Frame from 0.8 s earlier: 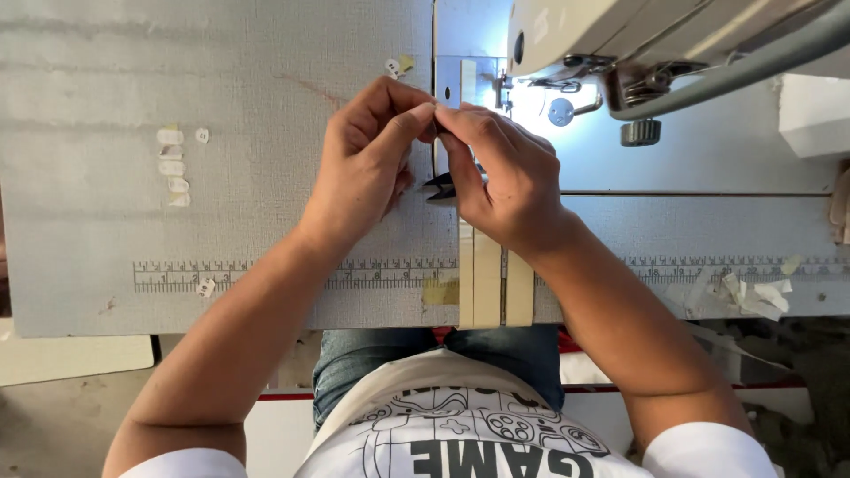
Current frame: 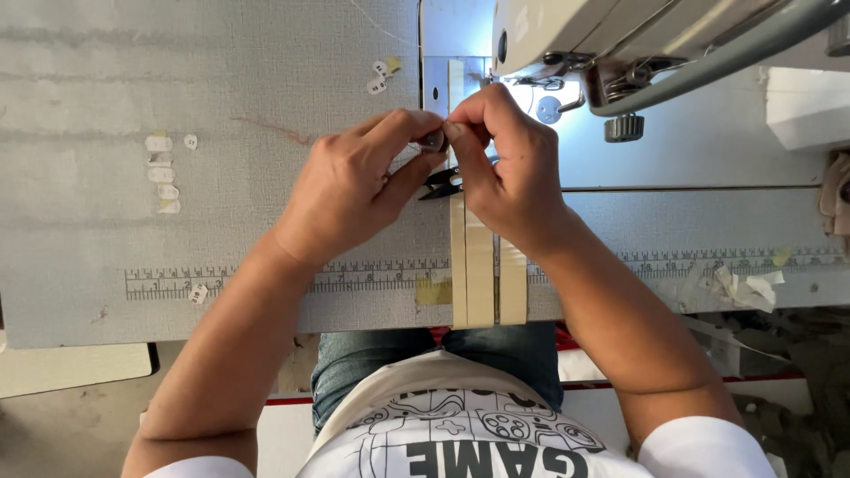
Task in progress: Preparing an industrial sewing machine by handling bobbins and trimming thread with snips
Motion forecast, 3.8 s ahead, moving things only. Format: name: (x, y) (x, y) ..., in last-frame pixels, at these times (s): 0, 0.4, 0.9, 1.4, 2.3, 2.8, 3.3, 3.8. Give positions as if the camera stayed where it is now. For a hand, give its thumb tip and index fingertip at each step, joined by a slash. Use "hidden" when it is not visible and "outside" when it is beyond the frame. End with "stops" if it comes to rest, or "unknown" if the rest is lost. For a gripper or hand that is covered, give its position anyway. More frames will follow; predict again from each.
small metal bobbin with thread: (433, 138) (428, 124) (430, 120) (408, 123) (400, 151) (380, 92) (379, 87) (379, 81)
left hand: (436, 153)/(433, 129) (437, 140)/(426, 121) (425, 135)/(422, 119) (390, 109)/(406, 119) (389, 144)/(405, 135) (361, 91)/(374, 93) (414, 139)/(418, 139) (369, 89)/(371, 72)
right hand: (455, 124)/(456, 136) (464, 140)/(463, 150) (455, 139)/(459, 150) (475, 119)/(473, 127) (438, 147)/(439, 127) (424, 172)/(428, 189) (433, 135)/(422, 134) (438, 145)/(433, 159)

